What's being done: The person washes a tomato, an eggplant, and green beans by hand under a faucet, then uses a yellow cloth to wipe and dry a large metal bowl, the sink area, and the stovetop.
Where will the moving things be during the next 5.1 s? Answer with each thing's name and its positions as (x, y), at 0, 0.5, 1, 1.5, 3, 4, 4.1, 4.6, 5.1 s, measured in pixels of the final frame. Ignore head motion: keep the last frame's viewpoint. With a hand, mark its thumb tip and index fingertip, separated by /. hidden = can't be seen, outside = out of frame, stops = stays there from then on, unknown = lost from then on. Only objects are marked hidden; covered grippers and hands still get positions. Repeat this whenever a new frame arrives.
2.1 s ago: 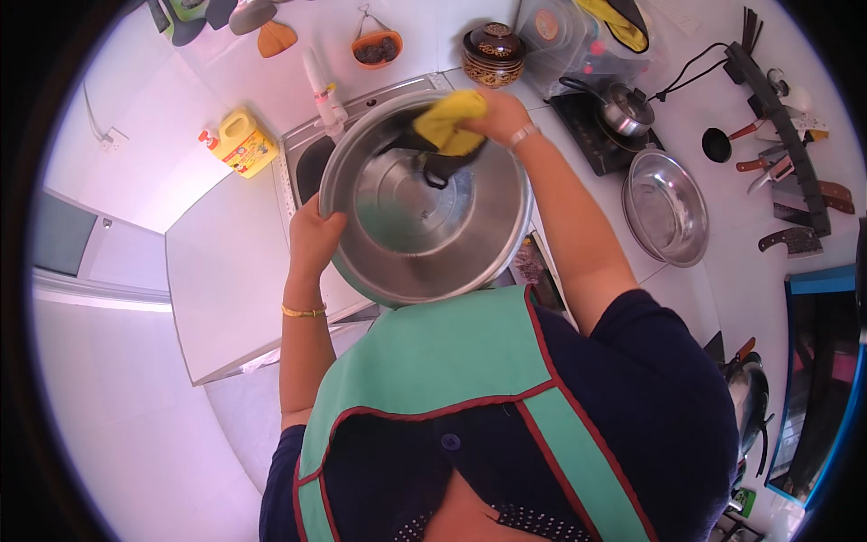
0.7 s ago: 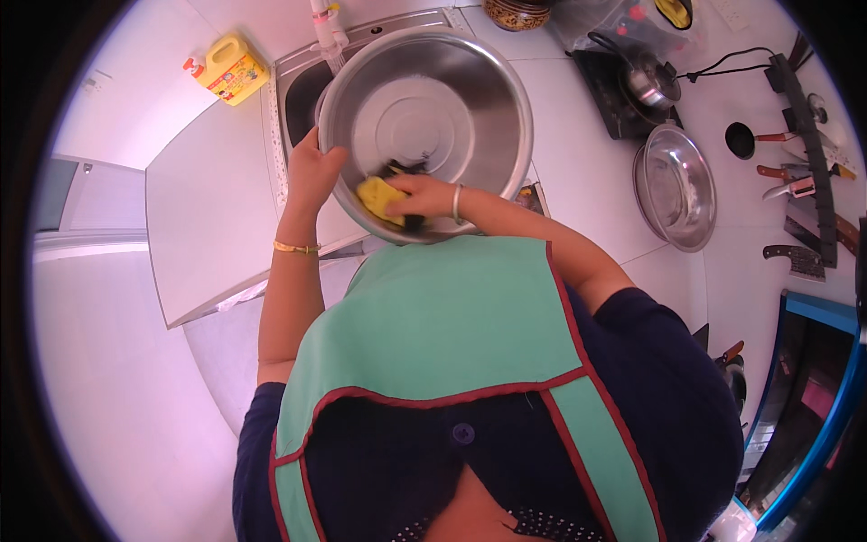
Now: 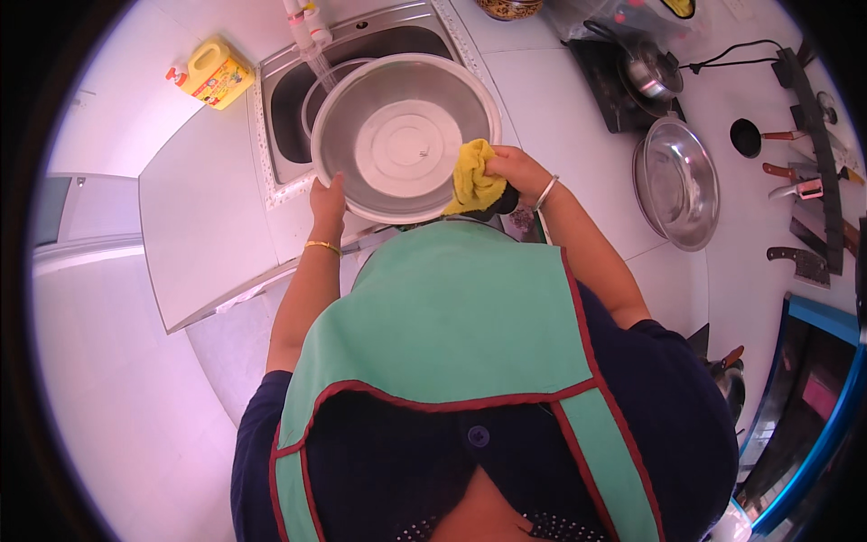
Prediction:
large steel bowl: (406, 140) (411, 135) (411, 135) (447, 38) (418, 127) (442, 3) (436, 26) (567, 69) (691, 180)
yellow and dark gray cloth: (477, 180) (402, 107) (515, 118) (449, 85) (451, 17) (431, 204) (443, 207) (506, 199) (638, 220)
left hand: (338, 175)/(333, 171) (402, 119)/(439, 111) (411, 227)/(420, 195) (400, 79)/(409, 72) (375, 147)/(364, 144) (385, 138)/(398, 127) (391, 146)/(405, 134) (489, 179)/(504, 163) (662, 191)/(654, 191)
right hand: (482, 167)/(468, 166) (404, 114)/(410, 92) (538, 108)/(512, 105) (413, 163)/(429, 101) (424, 19)/outside (459, 123)/(426, 121) (482, 143)/(450, 135) (553, 167)/(535, 160) (669, 212)/(657, 208)

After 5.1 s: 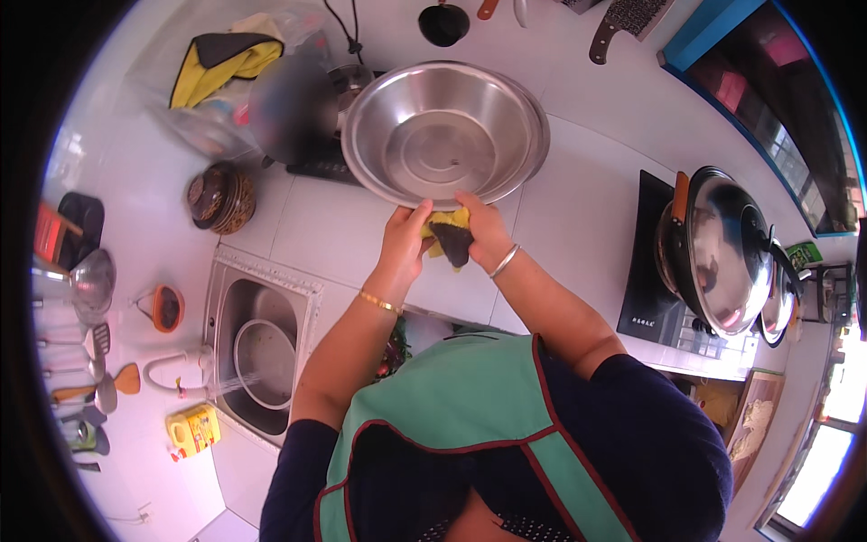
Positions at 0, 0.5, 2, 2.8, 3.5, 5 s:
large steel bowl: (443, 137) (479, 137) (457, 125) stops
yellow and dark gray cloth: (448, 236) (475, 221) (559, 347) (583, 351) (319, 394) (265, 367)
left hand: (425, 199)/(424, 204) (453, 189)/(453, 202) (549, 330)/(556, 331) (572, 344)/(573, 333) (312, 415)/(316, 407) (275, 386)/(279, 381)
right hand: (459, 191)/(451, 200) (481, 192)/(472, 197) (691, 353)/(694, 346) (634, 349)/(635, 342) (312, 385)/(311, 375) (252, 348)/(255, 348)

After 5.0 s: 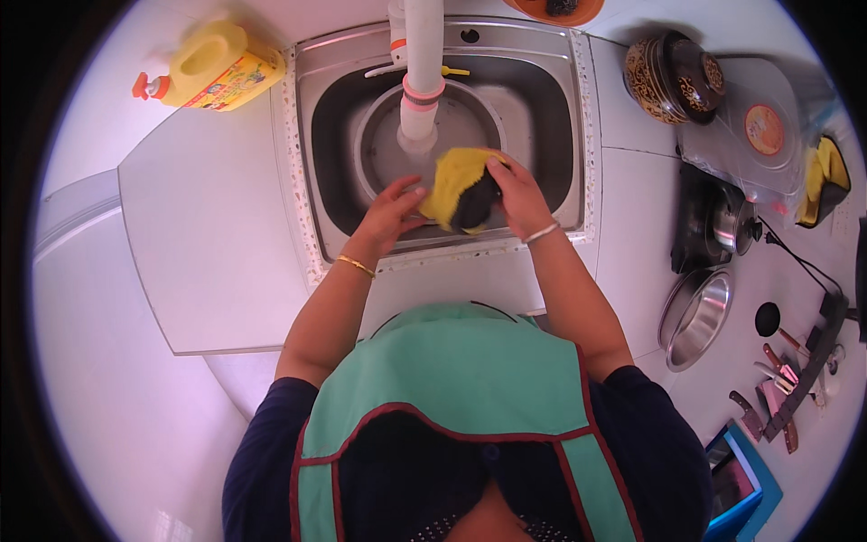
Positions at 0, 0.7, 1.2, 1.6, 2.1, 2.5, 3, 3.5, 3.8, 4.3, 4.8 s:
yellow and dark gray cloth: (463, 190) (418, 180) (462, 104) (421, 160) (433, 168) (429, 188) (441, 194) (443, 150) (419, 189) (451, 194) (467, 199)
left hand: (412, 190)/(412, 182) (360, 164)/(352, 148) (374, 177)/(364, 171) (366, 183)/(350, 168) (421, 155)/(425, 161) (407, 159)/(436, 163) (455, 201)/(469, 190) (467, 198)/(459, 177) (442, 219)/(446, 202) (465, 218)/(457, 201) (457, 209)/(461, 190)
right hand: (491, 162)/(480, 157) (449, 195)/(447, 190) (463, 104)/(460, 102) (435, 187)/(434, 177) (449, 148)/(438, 127) (439, 195)/(432, 181) (429, 190)/(415, 161) (421, 158)/(427, 153) (453, 198)/(430, 168) (467, 186)/(453, 172) (462, 215)/(464, 191)

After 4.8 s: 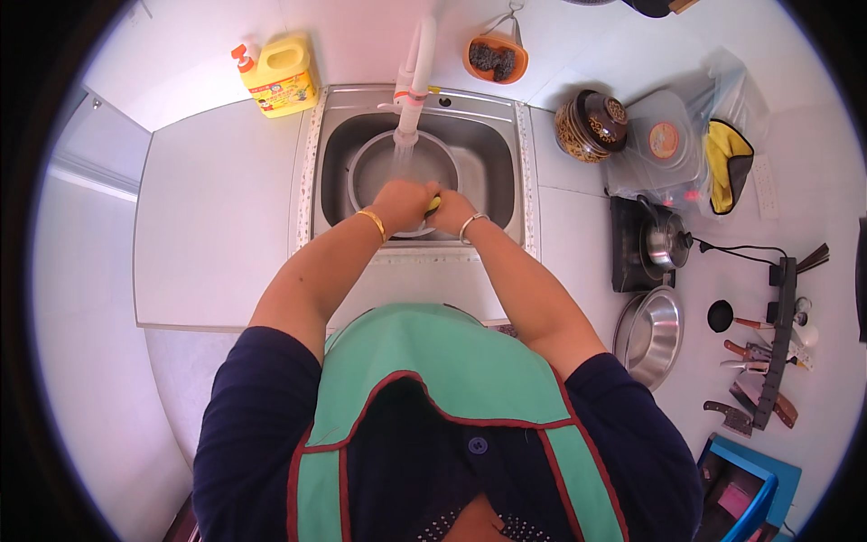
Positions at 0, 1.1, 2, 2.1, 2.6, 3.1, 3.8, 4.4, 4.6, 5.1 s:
yellow and dark gray cloth: (432, 206) (472, 201) (473, 100) (464, 104) (629, 269) (575, 338) (478, 313) (454, 294) (479, 287) (503, 279)
medium steel bowl: (404, 182) (407, 189) (465, 189) (466, 195) (502, 224) (553, 183) (452, 282) (409, 279) (426, 276) (466, 364)
left hand: (424, 211)/(428, 196) (360, 211)/(352, 203) (452, 237)/(450, 243) (459, 241)/(457, 247) (447, 218)/(451, 199) (492, 177)/(557, 170) (405, 245)/(426, 214) (363, 253)/(385, 225) (375, 243)/(391, 211) (409, 315)/(430, 284)
right hand: (427, 219)/(430, 204) (465, 203)/(466, 204) (461, 115)/(468, 91) (451, 124)/(457, 96) (615, 280)/(629, 259) (582, 342)/(583, 322) (538, 272)/(536, 270) (476, 280)/(479, 276) (488, 284)/(488, 266) (514, 276)/(538, 260)

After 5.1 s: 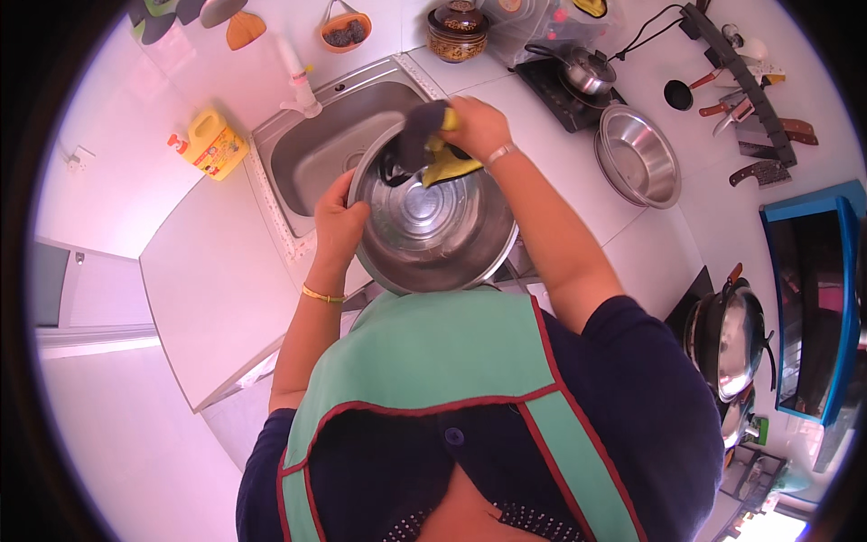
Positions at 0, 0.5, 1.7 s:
yellow and dark gray cloth: (431, 144) (447, 130) (537, 125)
medium steel bowl: (432, 210) (457, 206) (490, 180)
left hand: (363, 200)/(366, 168) (392, 171)/(406, 143) (405, 162)/(413, 127)
right hand: (437, 135)/(445, 112) (469, 126)/(471, 107) (539, 137)/(543, 114)

